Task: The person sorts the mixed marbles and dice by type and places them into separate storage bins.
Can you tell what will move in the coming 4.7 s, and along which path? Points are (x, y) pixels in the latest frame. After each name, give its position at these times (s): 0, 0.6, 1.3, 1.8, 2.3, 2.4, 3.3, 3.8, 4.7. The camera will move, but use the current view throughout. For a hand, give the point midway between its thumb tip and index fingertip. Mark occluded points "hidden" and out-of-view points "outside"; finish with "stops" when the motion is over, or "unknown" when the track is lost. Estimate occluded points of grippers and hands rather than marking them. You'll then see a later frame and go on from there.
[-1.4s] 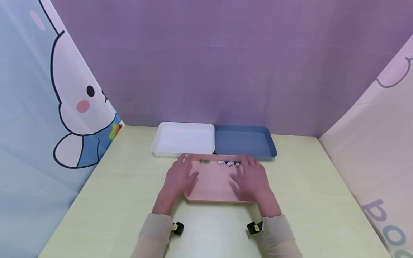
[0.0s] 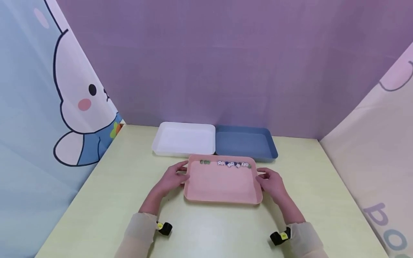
pink tray: (223, 180) (218, 179) (214, 179) (211, 179) stops
white die: (219, 163) (219, 163) (219, 163) (219, 163) (219, 163) (219, 163) (219, 163) (205, 160) (209, 149)
left hand: (188, 168) (184, 168) (179, 167) stops
right hand: (256, 174) (252, 175) (247, 175) (245, 175) (245, 174) (244, 171) (211, 161) stops

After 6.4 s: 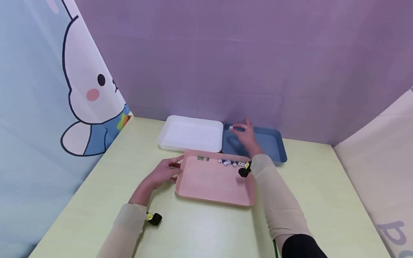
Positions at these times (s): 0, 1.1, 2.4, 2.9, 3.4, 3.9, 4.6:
white die: (231, 128) (227, 140) stops
white die: (220, 161) (220, 161) (220, 161) (220, 162) hidden hidden (231, 140)
right hand: (230, 129) (232, 127) (221, 157) (220, 160) (222, 163) (219, 160) (231, 141)

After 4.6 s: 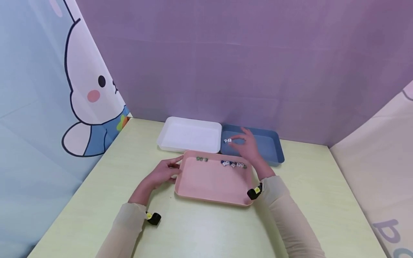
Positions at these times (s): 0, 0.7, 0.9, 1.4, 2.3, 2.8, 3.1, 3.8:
white die: (230, 140) (247, 138) (251, 139) (252, 140) hidden hidden hidden hidden
right hand: (229, 142) (246, 139) (250, 141) (251, 142) (251, 140) (245, 140) (236, 143) (223, 158)

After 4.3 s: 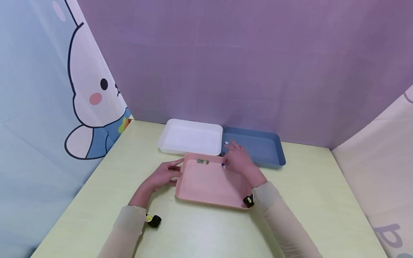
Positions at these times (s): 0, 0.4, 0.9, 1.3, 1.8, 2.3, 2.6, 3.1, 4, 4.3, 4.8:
white die: (225, 167) (225, 167) (223, 166) (223, 164) (227, 153) (237, 143) (242, 141) (247, 141) (247, 151) (247, 154) hidden
right hand: (225, 165) (227, 168) (224, 168) (223, 164) (226, 156) (236, 145) (241, 143) (246, 142) (245, 143) (247, 143) (239, 149)

